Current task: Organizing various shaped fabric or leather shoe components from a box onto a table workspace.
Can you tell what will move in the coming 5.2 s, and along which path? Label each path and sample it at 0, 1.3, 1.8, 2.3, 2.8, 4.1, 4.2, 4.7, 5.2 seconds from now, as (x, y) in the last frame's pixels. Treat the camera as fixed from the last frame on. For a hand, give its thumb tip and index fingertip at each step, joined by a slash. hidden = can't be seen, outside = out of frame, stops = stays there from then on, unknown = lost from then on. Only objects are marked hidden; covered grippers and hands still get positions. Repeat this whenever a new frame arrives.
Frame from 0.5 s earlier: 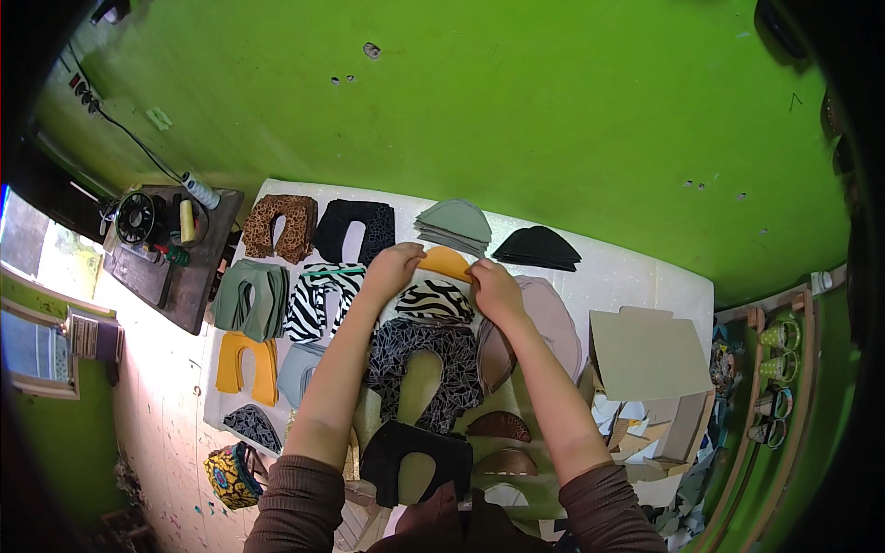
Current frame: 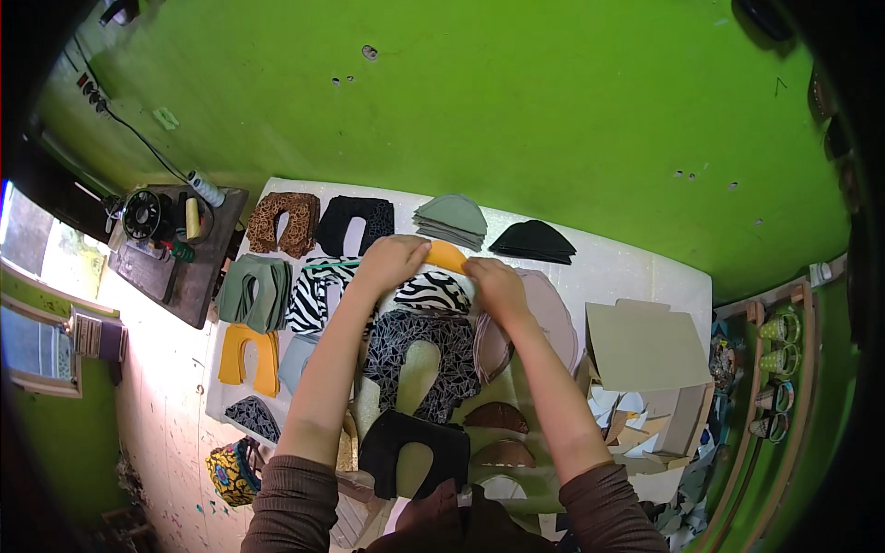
yellow half-moon leather piece: (444, 256) (460, 269) stops
white fabric piece: hidden (670, 438) (658, 434) (670, 422) (683, 426) hidden hidden (715, 459) (715, 459)
left hand: (426, 250)/(422, 250) (613, 422)/(619, 406) (602, 403)/(601, 387) (595, 400)/(581, 393) (609, 401)/(605, 398) (604, 403)/(590, 400) (605, 404)/(595, 402) (608, 400)/(603, 405) (615, 407)/(617, 393)
right hand: (474, 280)/(464, 268) (645, 406)/(641, 398) (623, 402)/(616, 390) (637, 387)/(636, 376) (662, 391)/(663, 381) (646, 408)/(645, 400) (650, 409)/(650, 401) (637, 417)/(638, 408) (635, 421)/(635, 410)

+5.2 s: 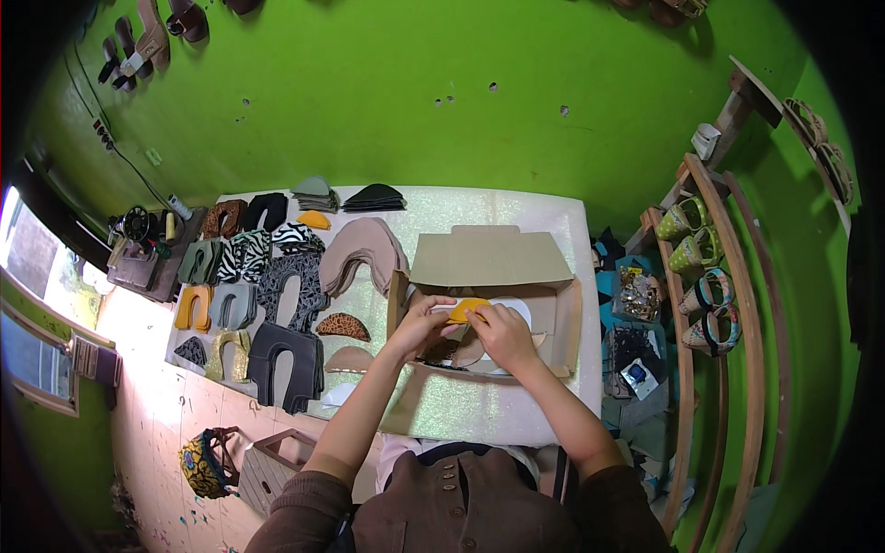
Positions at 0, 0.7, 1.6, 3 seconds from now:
right hand: (480, 328)/(472, 313) (478, 319)/(482, 296) (500, 324)/(499, 317) (481, 331)/(482, 324)

